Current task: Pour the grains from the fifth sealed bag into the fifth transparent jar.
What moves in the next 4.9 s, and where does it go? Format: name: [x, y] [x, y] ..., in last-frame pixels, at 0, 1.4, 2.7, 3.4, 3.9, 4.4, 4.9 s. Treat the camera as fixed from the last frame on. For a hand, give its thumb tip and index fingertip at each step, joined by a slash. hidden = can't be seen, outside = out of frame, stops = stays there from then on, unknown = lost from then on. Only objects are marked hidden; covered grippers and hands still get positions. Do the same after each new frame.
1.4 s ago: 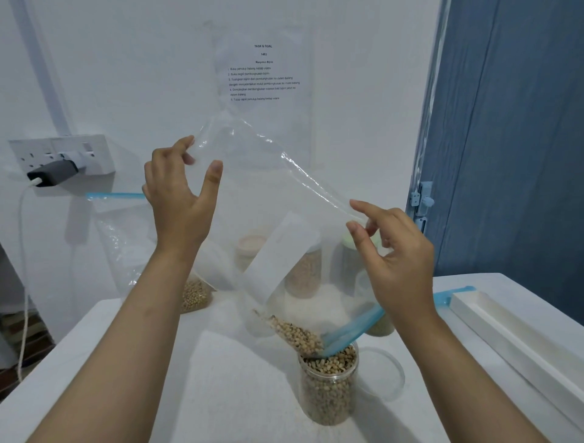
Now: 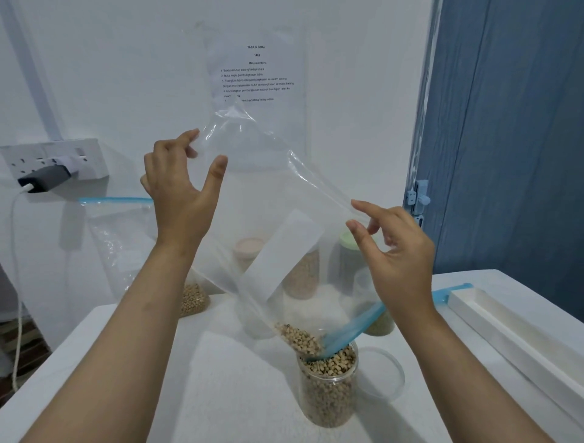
clear zip bag with blue seal and white label (black-eyed peas): [278, 237] [289, 229] [285, 243] [281, 232] [285, 228] [286, 225] [293, 221]
left hand: [221, 155]/[196, 135] [239, 158]/[203, 131] [214, 216]/[190, 211] [182, 181]/[167, 169] [191, 182]/[168, 177] [200, 186]/[179, 189] [227, 187]/[183, 175]
right hand: [354, 222]/[358, 201] [375, 226]/[381, 203] [368, 226]/[374, 206] [366, 219]/[371, 202] [373, 222]/[378, 207] [375, 221]/[379, 206] [377, 225]/[386, 206]

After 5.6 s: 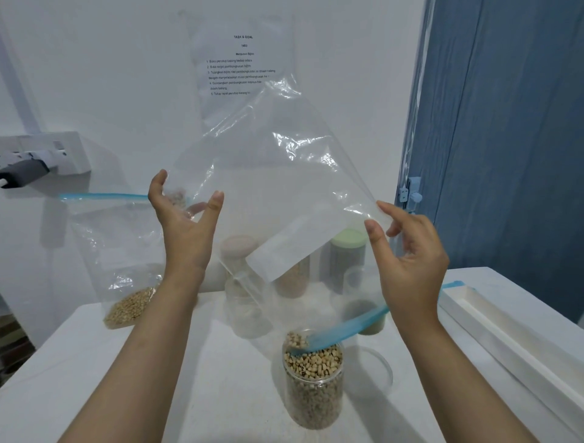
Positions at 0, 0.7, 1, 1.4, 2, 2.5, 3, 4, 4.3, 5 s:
clear zip bag with blue seal and white label (black-eyed peas): [283, 217] [289, 217] [289, 217] [289, 217] [297, 207] [300, 208] [301, 216] [306, 214] [311, 218] [308, 220]
left hand: [221, 190]/[167, 165] [207, 199]/[174, 175] [207, 198]/[171, 173] [207, 195]/[169, 171] [210, 188]/[173, 161] [214, 184]/[176, 158] [193, 183]/[185, 166] [197, 178]/[187, 163] [202, 178]/[195, 164] [196, 180]/[197, 167]
right hand: [368, 224]/[380, 203] [375, 231]/[387, 211] [380, 230]/[391, 210] [379, 229]/[389, 212] [386, 227]/[395, 209] [387, 233]/[396, 215] [385, 239]/[394, 220] [390, 236]/[397, 218] [396, 245]/[406, 224] [397, 250]/[407, 230]

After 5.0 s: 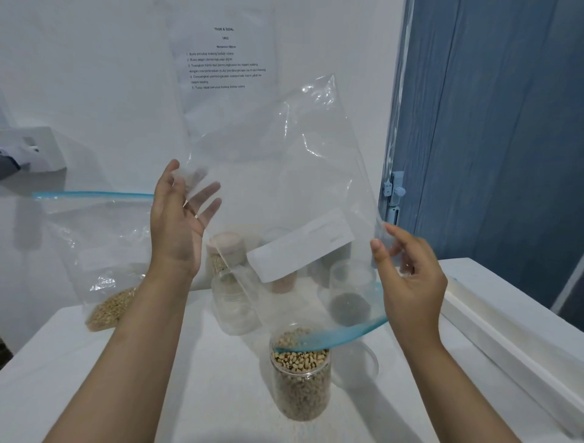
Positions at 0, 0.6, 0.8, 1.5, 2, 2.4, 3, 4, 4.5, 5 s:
clear zip bag with blue seal and white label (black-eyed peas): [292, 215] [289, 213] [288, 214] [288, 210] [288, 215] [301, 214] [336, 203] [330, 238] [322, 232] [325, 230]
left hand: [177, 176]/[177, 162] [175, 169]/[178, 161] [171, 173]/[179, 167] [186, 187]/[160, 166] [198, 194]/[163, 174] [257, 265]/[237, 240] [285, 262]/[261, 227] [278, 326]/[258, 275] [278, 325]/[282, 290] [285, 335]/[286, 289]
right hand: [379, 242]/[388, 223] [373, 242]/[387, 219] [371, 242]/[386, 220] [373, 242]/[386, 220] [373, 242]/[386, 220] [395, 248]/[409, 229] [407, 256]/[427, 231] [391, 243]/[405, 226] [391, 240]/[405, 221] [387, 241]/[400, 220]

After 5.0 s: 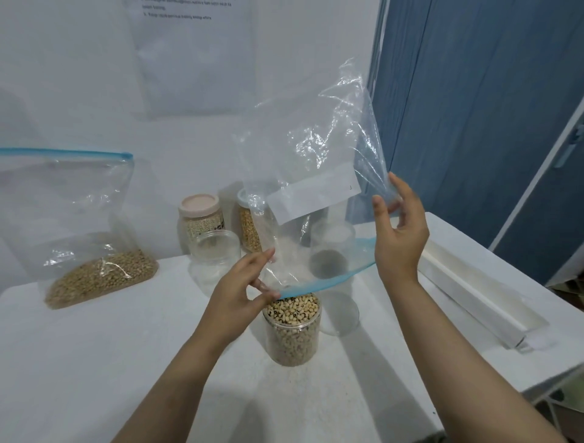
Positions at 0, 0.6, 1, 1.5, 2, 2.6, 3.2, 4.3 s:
clear zip bag with blue seal and white label (black-eyed peas): [315, 187] [316, 189] [317, 185] [317, 185] [360, 229] [473, 198] [454, 295] [437, 302]
long white tray: [472, 289] [472, 289] [472, 289] [472, 289] [472, 289] [472, 289] [472, 289] [518, 225]
left hand: [278, 292]/[276, 248] [277, 290]/[280, 255] [270, 284]/[281, 252] [271, 278]/[280, 247] [284, 240]/[292, 226] [352, 175]/[362, 175] [394, 241]/[361, 226] [392, 283]/[364, 269]
right hand: [376, 197]/[390, 176] [381, 192]/[395, 172] [383, 188]/[398, 166] [381, 188]/[395, 164] [409, 214]/[414, 196] [519, 165]/[506, 160] [462, 213]/[450, 214] [515, 203]/[485, 184]

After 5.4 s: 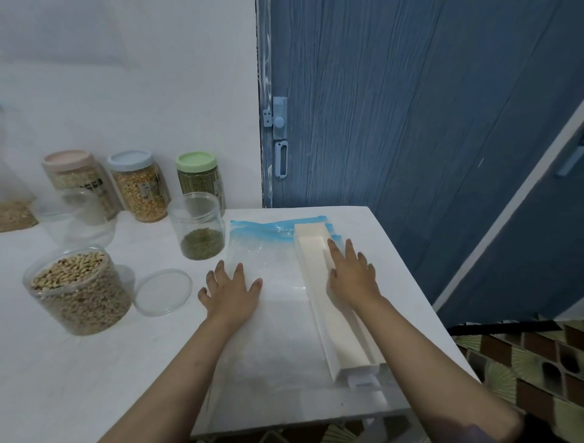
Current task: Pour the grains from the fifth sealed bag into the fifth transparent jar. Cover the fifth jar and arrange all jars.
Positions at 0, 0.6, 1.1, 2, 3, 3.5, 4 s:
transparent jar of black-eyed peas: [79, 290] [79, 290] [79, 290] [37, 291] [42, 291] [53, 290] [53, 290]
clear round jar lid: [162, 292] [162, 292] [157, 292] [58, 265] [58, 267] [66, 267] [65, 267]
long white tray: [335, 297] [341, 283] stops
left hand: [257, 276]/[238, 261] [134, 250]/[131, 224] [48, 263]/[45, 237] [28, 260]/[49, 247] [26, 271]/[47, 251] [21, 271]/[41, 251] [19, 267]/[48, 249]
right hand: [335, 271]/[333, 238] [204, 245]/[216, 214] [135, 313]/[165, 274] [69, 250]/[97, 227] [100, 243]/[83, 236] [109, 244]/[98, 245] [104, 247]/[96, 244]

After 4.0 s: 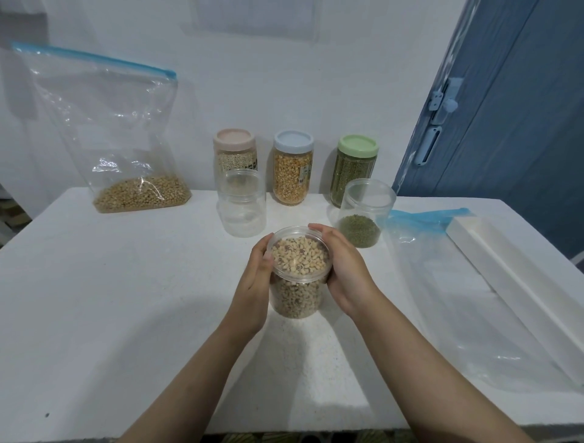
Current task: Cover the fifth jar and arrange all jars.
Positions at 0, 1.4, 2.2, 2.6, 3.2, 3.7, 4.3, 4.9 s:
transparent jar of black-eyed peas: [297, 275] [298, 275] [296, 261] [302, 225] [302, 212] [293, 210] stops
clear round jar lid: [299, 252] [300, 254] [297, 239] [303, 203] [302, 192] [295, 190] stops
left hand: [271, 250]/[282, 233] [277, 247]/[280, 236] [271, 227]/[280, 220] [281, 193]/[288, 189] [282, 184]/[289, 180] [196, 181]/[197, 162] [61, 115]/[32, 109] [78, 136]/[51, 107]
right hand: [319, 233]/[306, 229] [328, 231]/[311, 231] [318, 226]/[314, 217] [322, 194]/[321, 191] [324, 181]/[323, 177] [281, 167]/[274, 160] [137, 108]/[171, 112] [140, 136]/[152, 101]

